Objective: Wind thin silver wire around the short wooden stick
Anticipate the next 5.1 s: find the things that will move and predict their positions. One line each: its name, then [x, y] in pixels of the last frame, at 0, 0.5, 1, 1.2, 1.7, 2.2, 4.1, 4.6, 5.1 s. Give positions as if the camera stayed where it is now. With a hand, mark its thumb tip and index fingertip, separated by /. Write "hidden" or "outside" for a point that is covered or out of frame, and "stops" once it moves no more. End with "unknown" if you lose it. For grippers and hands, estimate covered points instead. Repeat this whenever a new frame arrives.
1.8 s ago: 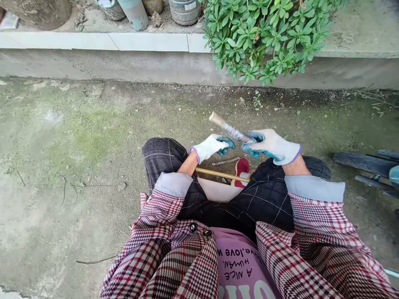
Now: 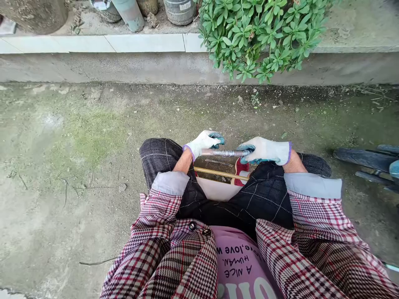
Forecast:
short wooden stick wrapped in wire: hidden [233, 135] [226, 154] [227, 144] [235, 144] [228, 141] [235, 147] [231, 140] [228, 133]
left hand: [222, 143]/[223, 142] [226, 148]/[227, 150] [221, 143]/[221, 141] [223, 142]/[223, 142] [222, 150]/[225, 151] [223, 142]/[222, 142] [222, 149]/[221, 150] [220, 145]/[221, 144] [227, 147]/[228, 147]

